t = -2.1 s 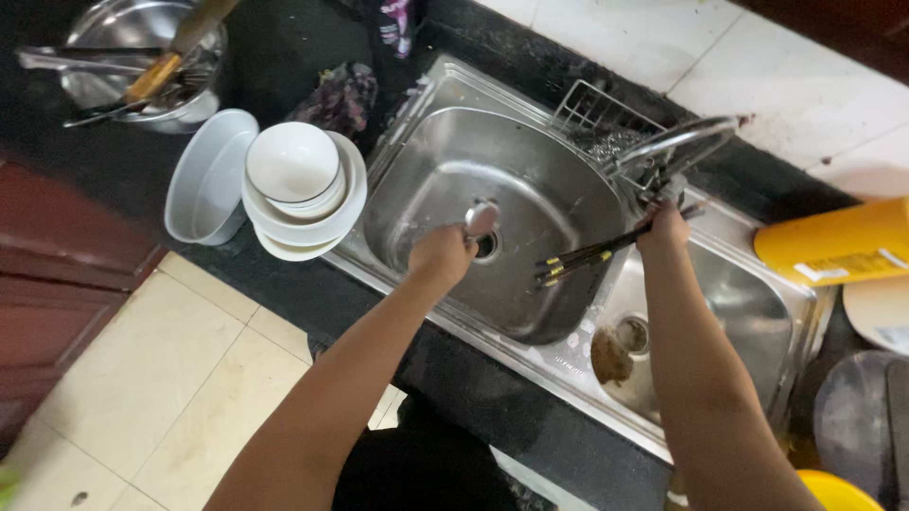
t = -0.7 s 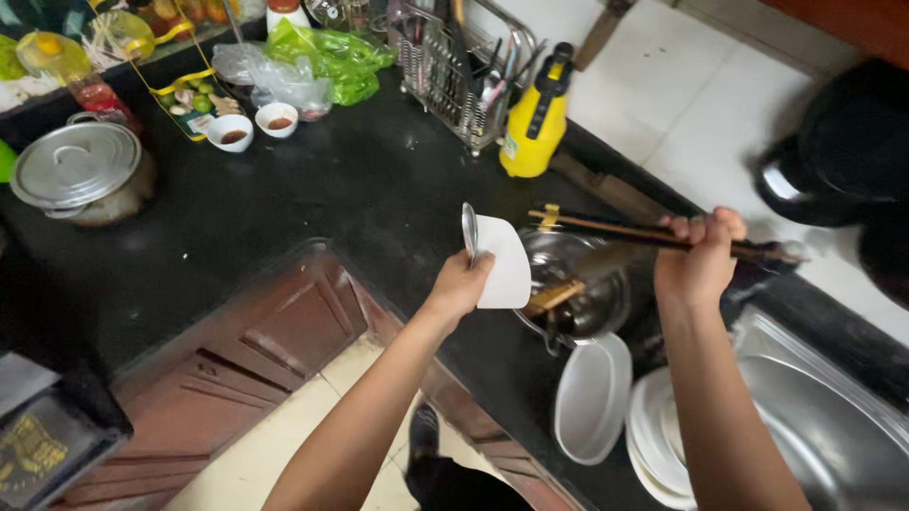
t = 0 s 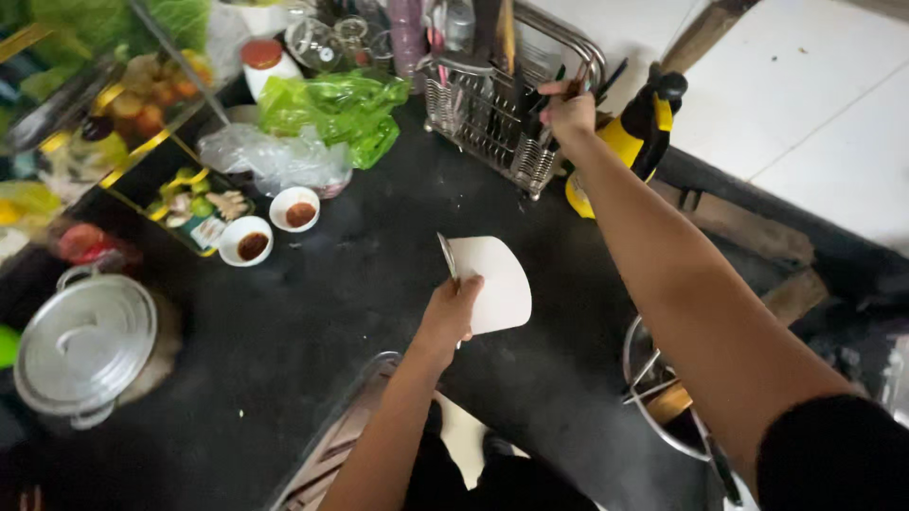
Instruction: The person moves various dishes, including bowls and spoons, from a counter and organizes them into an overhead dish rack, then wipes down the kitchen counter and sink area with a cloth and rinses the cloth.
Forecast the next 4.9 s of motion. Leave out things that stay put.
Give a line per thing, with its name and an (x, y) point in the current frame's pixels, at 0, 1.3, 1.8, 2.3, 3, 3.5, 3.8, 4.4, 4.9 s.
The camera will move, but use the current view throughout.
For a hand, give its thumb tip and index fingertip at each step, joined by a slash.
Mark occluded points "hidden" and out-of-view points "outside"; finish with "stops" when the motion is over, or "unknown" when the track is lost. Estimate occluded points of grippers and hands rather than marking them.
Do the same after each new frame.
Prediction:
bunch of dark chopsticks: (571, 94) (562, 133) (562, 133) (562, 133) (562, 133) hidden hidden hidden hidden
metal spoons: (449, 260) (542, 272) (539, 285) (519, 193) (520, 127) (552, 113) hidden hidden hidden
white plastic dough scraper: (493, 284) (585, 346) (558, 351) (578, 339) (616, 386) (708, 482) (681, 497) outside outside
left hand: (478, 275)/(483, 280) (523, 247)/(542, 288) (534, 294)/(532, 300) (496, 190)/(492, 193) (521, 137)/(518, 138) (582, 351)/(583, 358) (630, 452)/(629, 461) outside outside
right hand: (552, 95)/(548, 91) (590, 276)/(578, 281) (536, 289)/(532, 287) (587, 262)/(588, 261) (656, 322)/(654, 318) (797, 481)/(782, 461) (780, 501)/(759, 466) outside outside

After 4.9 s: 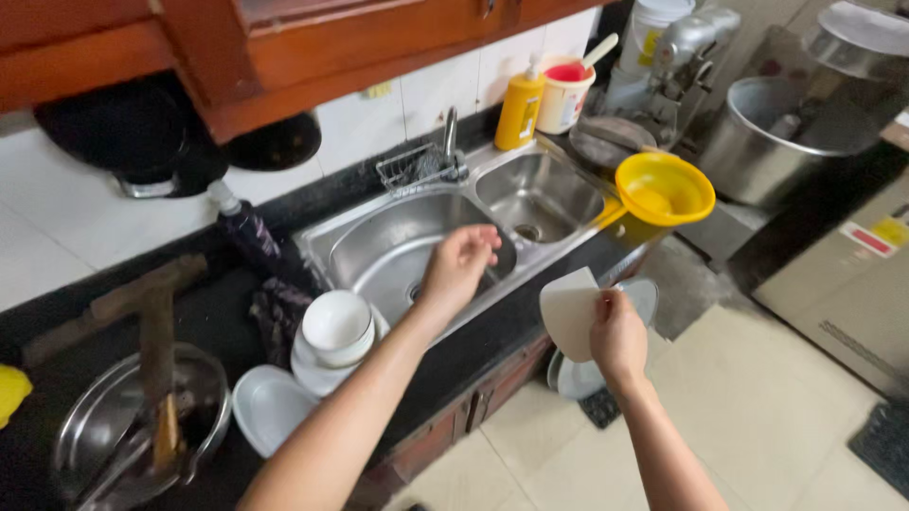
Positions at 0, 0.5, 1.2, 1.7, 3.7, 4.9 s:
white plastic dough scraper: (571, 312) (568, 229) outside hidden hidden hidden
left louvered wooden cabinet door: (355, 43) outside (82, 165) stops
small white dark-rimmed bowl: (337, 324) (337, 324) (337, 324) (337, 324) (316, 285) (284, 301)
left hand: (488, 242)/(493, 231) (476, 65)/(467, 59) (402, 49)/(405, 31) (371, 86)/(376, 67) (314, 282)/(287, 283) (301, 304)/(291, 302)
right hand: (601, 297)/(600, 297) (590, 215)/(587, 207) outside unknown

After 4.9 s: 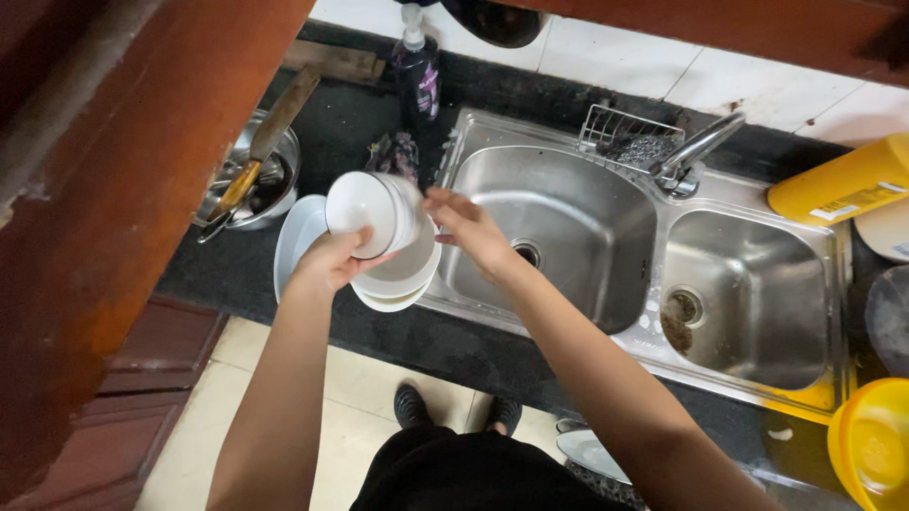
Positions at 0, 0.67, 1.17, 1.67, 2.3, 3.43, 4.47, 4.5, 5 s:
small cream bowl: (402, 213) (581, 176) outside outside stops
small bluish-white bowl: (386, 214) (515, 181) (559, 187) (538, 174) (603, 187) outside outside stops
small white dark-rimmed bowl: (361, 214) (494, 178) (517, 184) (491, 172) (553, 178) (525, 144) outside outside hidden
large white bowl: (398, 258) (398, 258) (398, 258) (398, 258) (398, 258) (398, 258) (398, 258) (398, 258) (390, 238)
left hand: (371, 230)/(374, 216) (508, 203)/(518, 204) (529, 205)/(544, 207) (499, 199)/(518, 192) (550, 201)/(568, 198) (522, 176)/(562, 173) (487, 152)/(511, 165) (480, 160)/(501, 173) (412, 271)/(418, 275)
right hand: (427, 210)/(429, 194) (556, 221)/(629, 147) outside unknown

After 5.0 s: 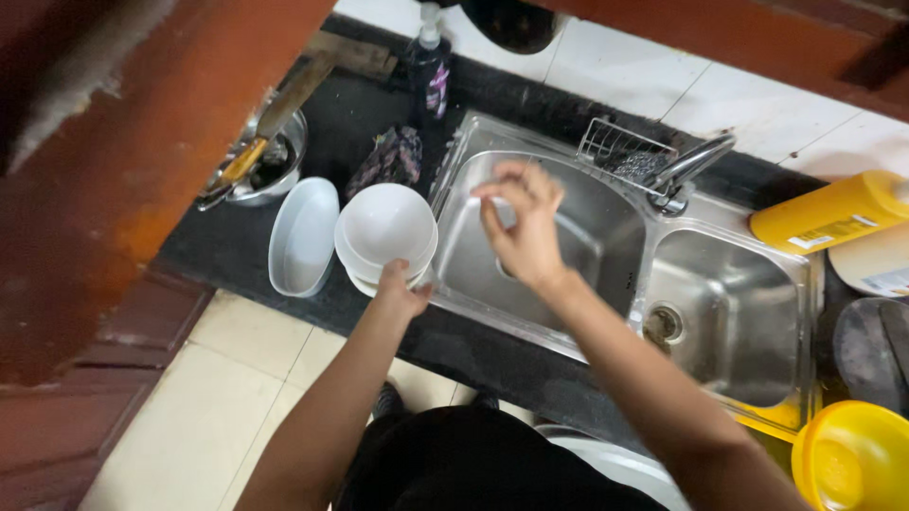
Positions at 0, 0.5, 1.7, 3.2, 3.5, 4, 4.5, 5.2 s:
large white bowl: (388, 226) (381, 231) (699, 217) outside outside outside hidden hidden
stacked shallow white dishes: (378, 255) (378, 255) (378, 255) (378, 255) (378, 255) (378, 255) (378, 255) (406, 245)
left hand: (405, 261)/(411, 266) (393, 260)/(410, 264) (620, 193)/(682, 183) outside (886, 74)/outside (709, 208)/(749, 193) (490, 268)/(484, 254) (399, 266)/(396, 276)
right hand: (487, 206)/(478, 197) (464, 271)/(455, 263) outside outside outside outside outside (455, 316)/(448, 307)

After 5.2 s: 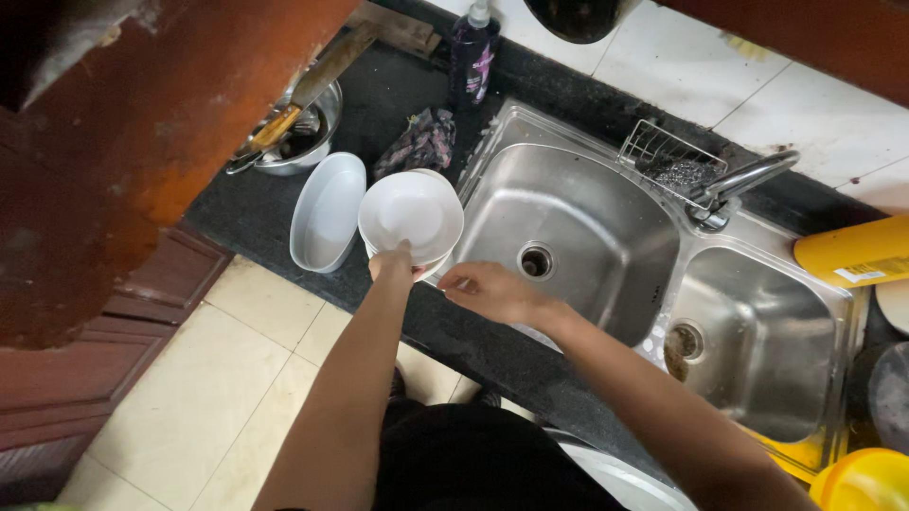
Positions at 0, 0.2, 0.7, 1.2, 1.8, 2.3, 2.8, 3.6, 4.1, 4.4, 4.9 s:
stacked shallow white dishes: (411, 219) (413, 215) (561, 192) (788, 160) hidden hidden hidden hidden hidden hidden hidden
cream shallow dish: (423, 267) (423, 267) (423, 267) (423, 267) (423, 267) (423, 267) (423, 267) (472, 207) (575, 221) (658, 182) hidden
pale blue oval dish: (328, 213) (328, 213) (328, 213) (328, 213) (328, 213) (328, 213) (328, 213) (328, 213) (328, 213) (347, 228) (868, 236)
left hand: (405, 241)/(402, 251) (408, 238)/(408, 243) (476, 198)/(494, 173) (537, 198)/(560, 101) outside outside (567, 135)/(576, 90) (439, 245)/(442, 241) (424, 241)/(391, 203) (406, 231)/(387, 219) (626, 154)/(628, 148)
right hand: (446, 294)/(441, 285) (460, 289)/(454, 282) (621, 184)/(570, 194) (739, 174)/(696, 170) unknown

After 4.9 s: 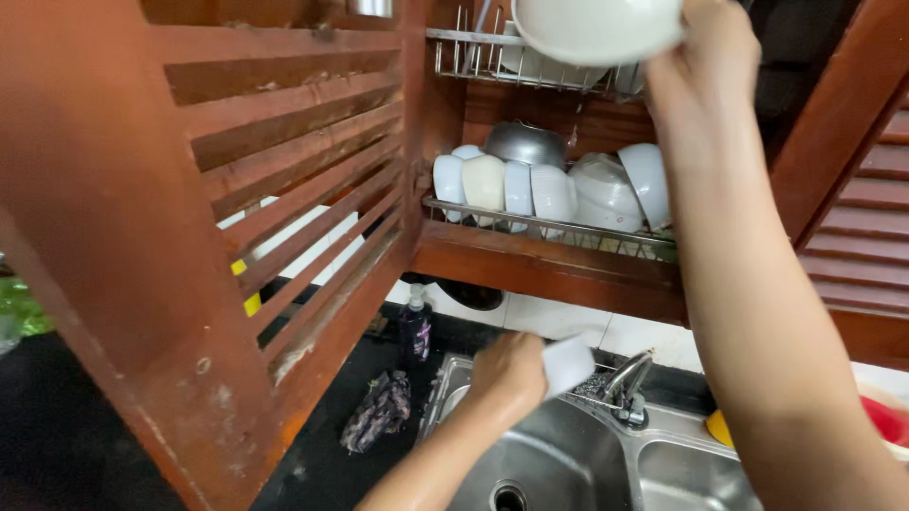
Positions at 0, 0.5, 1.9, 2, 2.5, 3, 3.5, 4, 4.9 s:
left louvered wooden cabinet door: (249, 213) (249, 213) (249, 213) (249, 213) (195, 340) (429, 307) (420, 277) hidden hidden
pale blue oval dish: (547, 372) (555, 327) (657, 182) (655, 186) (660, 215) hidden hidden hidden hidden
large wooden-handled knife: hidden hidden (298, 381) (298, 381) (298, 381) (298, 381) (298, 381) (305, 368) (32, 207)
left hand: (529, 369)/(529, 365) (527, 296)/(532, 296) (628, 213)/(644, 169) (625, 219)/(639, 183) (409, 350)/(349, 341) (446, 387)/(444, 349) outside outside/(114, 505) (27, 353)/(44, 337)

